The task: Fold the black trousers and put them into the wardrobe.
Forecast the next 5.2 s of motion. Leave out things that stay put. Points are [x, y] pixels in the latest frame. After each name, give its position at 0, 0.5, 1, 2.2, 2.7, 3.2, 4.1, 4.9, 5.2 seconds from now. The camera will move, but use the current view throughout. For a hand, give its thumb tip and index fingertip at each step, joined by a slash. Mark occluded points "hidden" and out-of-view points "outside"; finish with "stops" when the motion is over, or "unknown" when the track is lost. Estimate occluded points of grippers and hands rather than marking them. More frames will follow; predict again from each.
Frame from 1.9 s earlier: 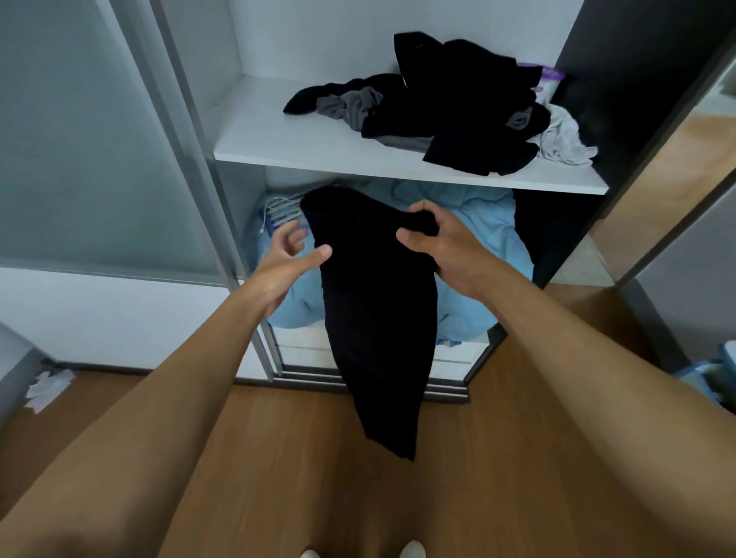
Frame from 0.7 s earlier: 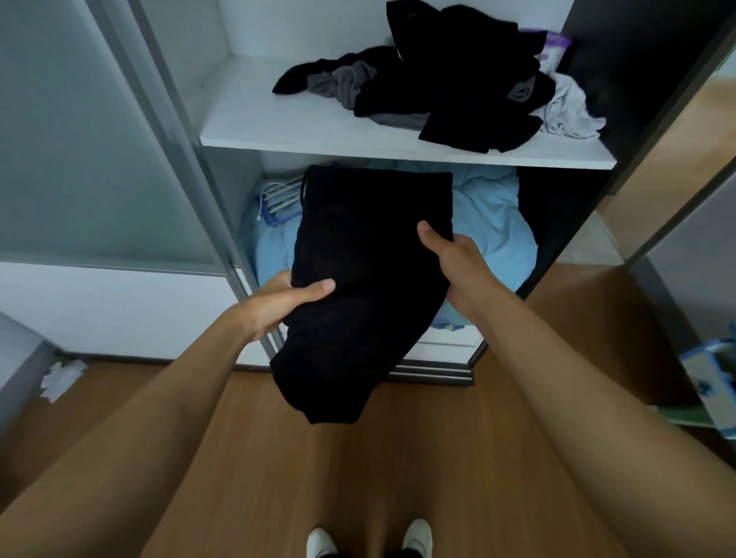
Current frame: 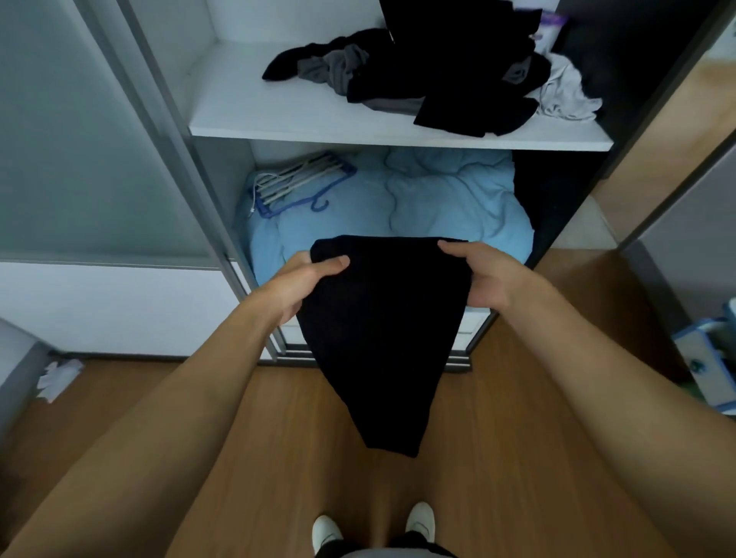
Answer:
black trousers: [386, 328] [384, 330] [393, 310] [387, 325] [377, 326] [372, 327] [378, 313] [390, 323] [378, 312]
left hand: [349, 260]/[351, 263] [333, 235]/[355, 255] [354, 228]/[374, 242] [352, 262]/[363, 275] [341, 250]/[353, 256] [340, 249]/[307, 232] [352, 270]/[346, 252] [360, 254]/[350, 263] [339, 231]/[312, 201]
right hand: [432, 243]/[421, 253] [436, 248]/[422, 254] [445, 272]/[433, 264] [425, 271]/[416, 273] [423, 257]/[422, 268] [412, 264]/[433, 252] [410, 259]/[416, 256] [418, 282]/[419, 265] [411, 263]/[401, 264]

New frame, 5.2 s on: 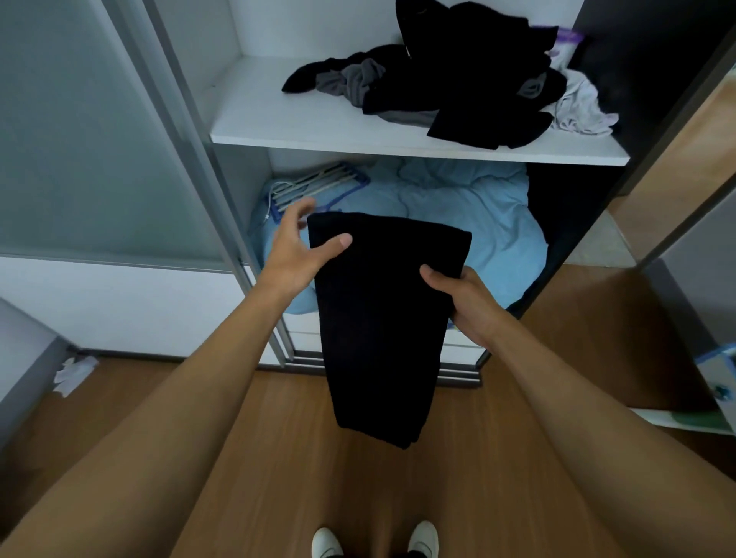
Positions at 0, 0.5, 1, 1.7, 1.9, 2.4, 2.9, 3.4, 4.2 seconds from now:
black trousers: [384, 319] [399, 305] [407, 298] [385, 336] [405, 332] [380, 341] [397, 341] [341, 332] [288, 188]
left hand: [348, 236]/[323, 207] [363, 303]/[351, 259] [379, 290]/[385, 271] [344, 255]/[363, 273] [371, 307]/[368, 296] [349, 245]/[341, 254] [353, 326]/[355, 265] [322, 309]/[328, 281] [232, 145]/[216, 136]
right hand: [419, 271]/[409, 271] [437, 240]/[415, 245] [452, 223]/[429, 230] [422, 255]/[415, 264] [428, 254]/[424, 266] [425, 259]/[422, 268] [428, 269]/[438, 281] [391, 334]/[398, 302] [347, 184]/[328, 248]

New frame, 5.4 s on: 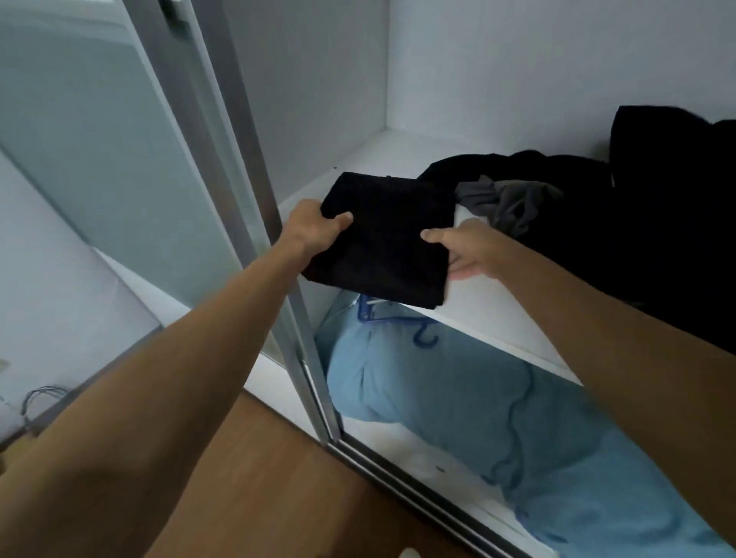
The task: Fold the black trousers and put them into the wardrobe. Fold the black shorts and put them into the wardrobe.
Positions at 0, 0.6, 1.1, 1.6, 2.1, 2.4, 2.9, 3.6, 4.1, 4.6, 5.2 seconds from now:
black trousers: [385, 238] [376, 215] [360, 214] [348, 208] stops
black shorts with white-lined waistband: [684, 190] [684, 190] [684, 190] [684, 190] [729, 235] [717, 232] [730, 226] [727, 214] outside [710, 273] [581, 406]
left hand: [352, 211]/[338, 222] [338, 192]/[322, 169] [344, 188]/[340, 181] [534, 198]/[548, 193] [610, 236]/[604, 222] [726, 205]/[696, 223] outside outside/[678, 197] [733, 255]/[718, 242] [667, 245]/[644, 259] [590, 337]/[616, 339]
right hand: [421, 232]/[435, 239] [403, 218]/[418, 227] [397, 215]/[398, 224] [697, 212]/[734, 194] outside outside [717, 385]/[700, 383] outside outside outside/[734, 282] [653, 359]/[641, 350]

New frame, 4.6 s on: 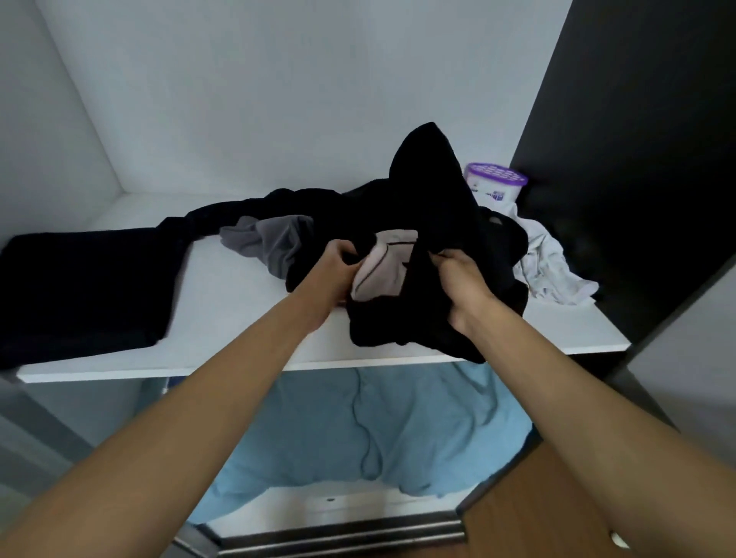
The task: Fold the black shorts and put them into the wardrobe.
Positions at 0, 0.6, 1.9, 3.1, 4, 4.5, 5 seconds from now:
black shorts with white-lined waistband: [420, 247] [295, 443] outside outside outside outside hidden
left hand: [369, 245]/[363, 257] [346, 331]/[362, 324] outside outside outside outside outside
right hand: [419, 256]/[415, 255] [387, 328]/[378, 325] outside outside outside outside outside

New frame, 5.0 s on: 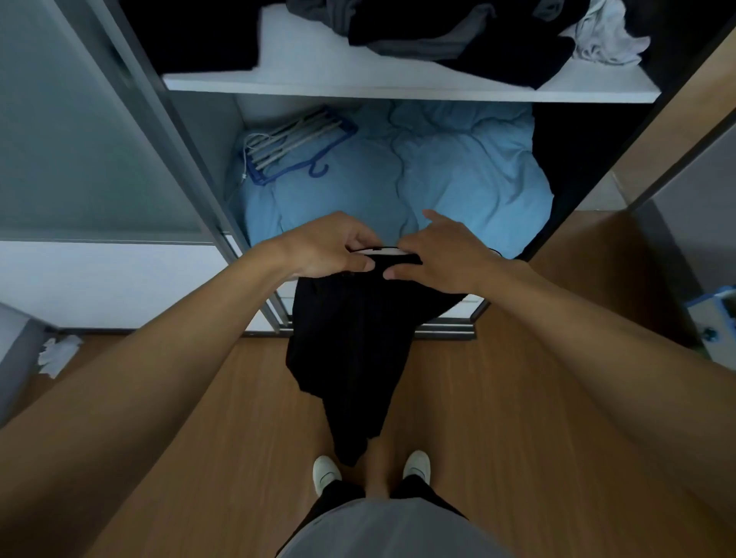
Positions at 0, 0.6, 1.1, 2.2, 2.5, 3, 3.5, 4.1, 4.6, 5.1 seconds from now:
black shorts with white-lined waistband: [359, 328] [360, 303] [363, 273] [393, 268] [412, 263] [375, 263] [378, 276] [391, 270] [391, 254] [373, 300]
left hand: [374, 265]/[387, 256] [342, 240]/[352, 237] [327, 213]/[343, 196] [365, 230]/[359, 205] [394, 210]/[387, 186] [380, 213]/[367, 185] [361, 224]/[358, 188] [358, 241]/[353, 223] [352, 225]/[357, 224] [350, 211]/[359, 220]
right hand: [382, 272]/[411, 267] [411, 270]/[423, 272] [417, 256]/[407, 241] [416, 218]/[394, 216] [471, 203]/[470, 148] [433, 241]/[425, 217] [447, 231]/[436, 221] [448, 212]/[429, 219] [429, 236]/[421, 236] [425, 274]/[417, 281]

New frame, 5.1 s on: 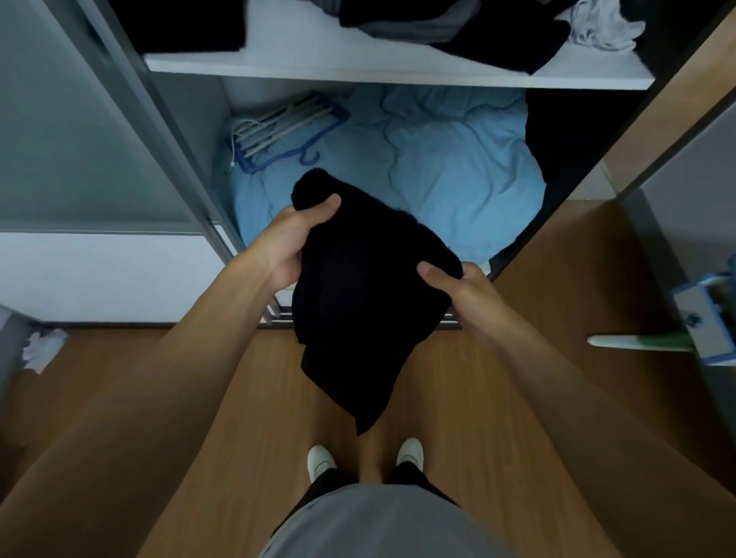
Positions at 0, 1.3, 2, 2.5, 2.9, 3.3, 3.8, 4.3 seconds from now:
black shorts with white-lined waistband: [368, 290] [392, 308] [389, 304] [372, 312] [383, 323] [378, 311] [373, 319] [375, 340]
left hand: [344, 199]/[353, 208] [347, 254]/[359, 259] [344, 266]/[343, 256] [338, 252]/[349, 260] [347, 260]/[355, 266] [340, 252]/[343, 259] [319, 267]/[321, 273] [319, 274]/[328, 261]
right hand: [421, 264]/[411, 270] [454, 245]/[429, 253] [438, 251]/[423, 258] [426, 278]/[414, 275] [420, 283]/[415, 282] [427, 261]/[420, 266] [424, 280]/[419, 297] [418, 288]/[431, 273]

